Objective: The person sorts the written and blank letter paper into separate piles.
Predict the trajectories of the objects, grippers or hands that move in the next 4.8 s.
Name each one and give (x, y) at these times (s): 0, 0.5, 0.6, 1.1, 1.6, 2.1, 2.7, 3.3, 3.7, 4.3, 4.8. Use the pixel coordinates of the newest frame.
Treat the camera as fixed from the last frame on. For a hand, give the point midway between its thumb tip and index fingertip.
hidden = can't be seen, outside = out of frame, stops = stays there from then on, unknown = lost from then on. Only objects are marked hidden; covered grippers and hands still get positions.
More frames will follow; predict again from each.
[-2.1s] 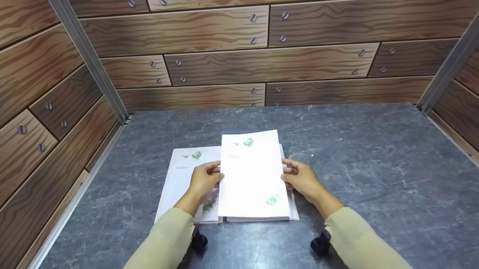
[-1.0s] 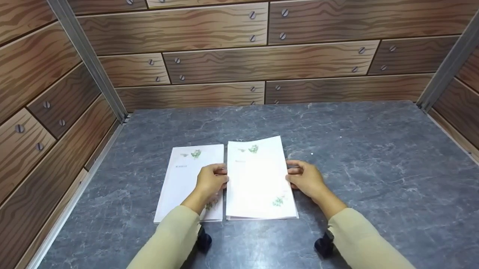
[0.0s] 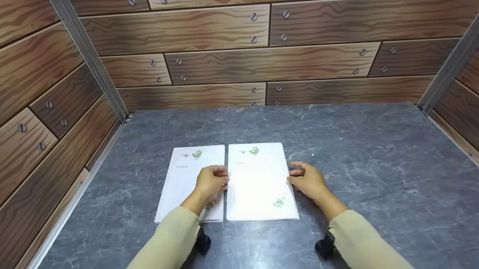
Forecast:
left hand: (235, 176) (237, 171) (238, 168) (234, 159) (224, 159) (205, 161) (186, 164) (175, 169) (174, 172) stops
right hand: (295, 173) (294, 167) (293, 164) (289, 158) (281, 157) (266, 160) (249, 164) (235, 170) (230, 175) (227, 178) (227, 178)

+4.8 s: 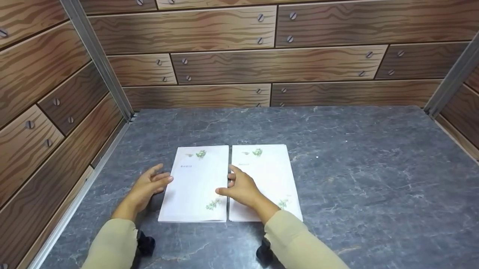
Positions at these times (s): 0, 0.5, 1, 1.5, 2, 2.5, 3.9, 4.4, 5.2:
written letter paper with green floral print: (198, 182) (197, 182) (198, 183) (198, 180) (202, 177) (214, 175) (252, 174) (260, 177) (263, 180)
left hand: (177, 173) (176, 172) (177, 178) (178, 177) (182, 174) (194, 171) (230, 170) (239, 172) (240, 176)
right hand: (230, 179) (232, 178) (233, 176) (235, 176) (241, 173) (252, 172) (288, 173) (295, 175) (298, 176)

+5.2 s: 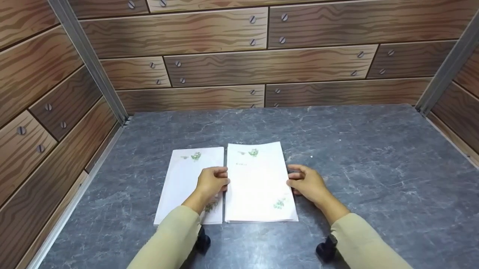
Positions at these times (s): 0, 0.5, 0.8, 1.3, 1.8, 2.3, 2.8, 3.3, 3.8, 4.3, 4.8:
left hand: (236, 177) (236, 178) (236, 177) (234, 175) (224, 169) (209, 161) (196, 158) (183, 163) (177, 170) (175, 174) (174, 175)

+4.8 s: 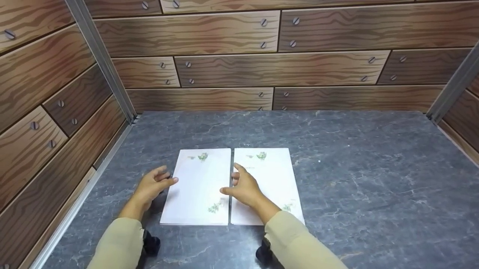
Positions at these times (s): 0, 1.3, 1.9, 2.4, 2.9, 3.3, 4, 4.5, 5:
blank letter paper with green floral print: (200, 185) (200, 185) (199, 185) (199, 180) (210, 176) (223, 174) (247, 174) (266, 175) (284, 176)
left hand: (181, 175) (180, 174) (180, 178) (181, 175) (189, 173) (202, 172) (225, 171) (244, 171) (260, 173)
right hand: (235, 178) (234, 179) (235, 178) (238, 175) (248, 172) (260, 171) (283, 171) (301, 173) (319, 173)

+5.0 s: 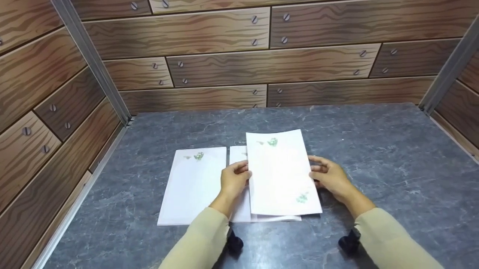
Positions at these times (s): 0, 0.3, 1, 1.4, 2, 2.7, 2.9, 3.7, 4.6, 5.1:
blank letter paper with green floral print: (280, 172) (289, 172) (308, 176) (318, 177) (327, 178) stops
left hand: (256, 170) (264, 170) (283, 173) (292, 174) (300, 176) (302, 180) (302, 180) (305, 180) (295, 160) (268, 156)
right hand: (314, 168) (323, 168) (342, 171) (351, 174) (359, 174) (363, 176) (363, 176) (365, 172) (351, 153) (331, 152)

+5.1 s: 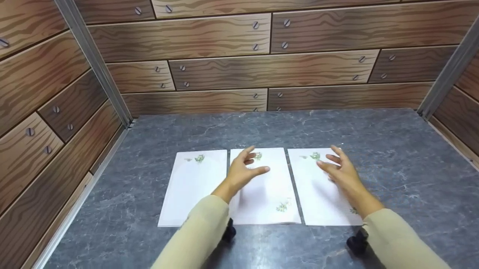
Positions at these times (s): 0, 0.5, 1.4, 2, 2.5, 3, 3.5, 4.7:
left hand: (268, 159) (244, 159) (201, 160) (183, 168) (177, 172) (176, 176) stops
right hand: (330, 156) (307, 157) (268, 164) (254, 168) (241, 173) (236, 179) (233, 180) (231, 179)

